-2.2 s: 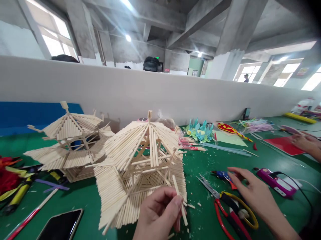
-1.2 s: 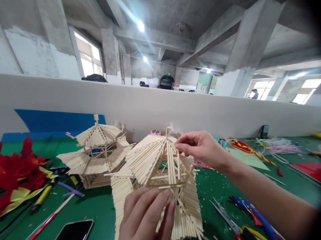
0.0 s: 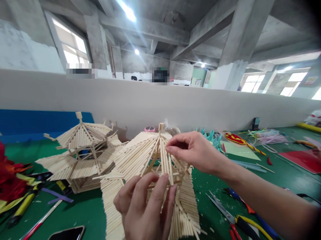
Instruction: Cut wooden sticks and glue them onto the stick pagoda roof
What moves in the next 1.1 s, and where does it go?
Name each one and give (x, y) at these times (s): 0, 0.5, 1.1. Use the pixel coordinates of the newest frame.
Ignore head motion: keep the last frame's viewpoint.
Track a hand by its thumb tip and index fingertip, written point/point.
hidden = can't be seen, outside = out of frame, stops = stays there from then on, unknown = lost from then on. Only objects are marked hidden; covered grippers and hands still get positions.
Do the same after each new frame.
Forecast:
right hand: (170, 151)/(166, 154) (170, 149)/(166, 149) (177, 155)/(170, 156)

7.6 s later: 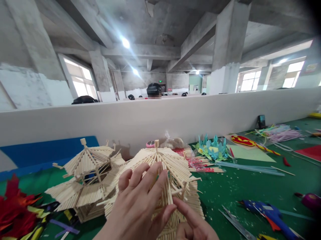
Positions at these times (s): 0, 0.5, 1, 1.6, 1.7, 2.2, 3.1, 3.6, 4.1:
left hand: (168, 197)/(167, 174) (170, 199)/(168, 175) (167, 204)/(167, 172) (158, 210)/(160, 188) (159, 210)/(159, 191) (160, 207)/(163, 193) (167, 194)/(169, 175) (159, 209)/(164, 183) outside

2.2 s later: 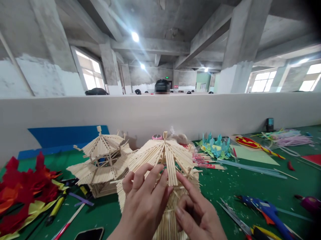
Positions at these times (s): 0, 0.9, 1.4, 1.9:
left hand: (168, 184)/(170, 175) (173, 175)/(176, 161) (167, 184)/(172, 165) outside
right hand: (177, 207)/(175, 175) (176, 211)/(174, 175) (198, 219)/(196, 180) outside

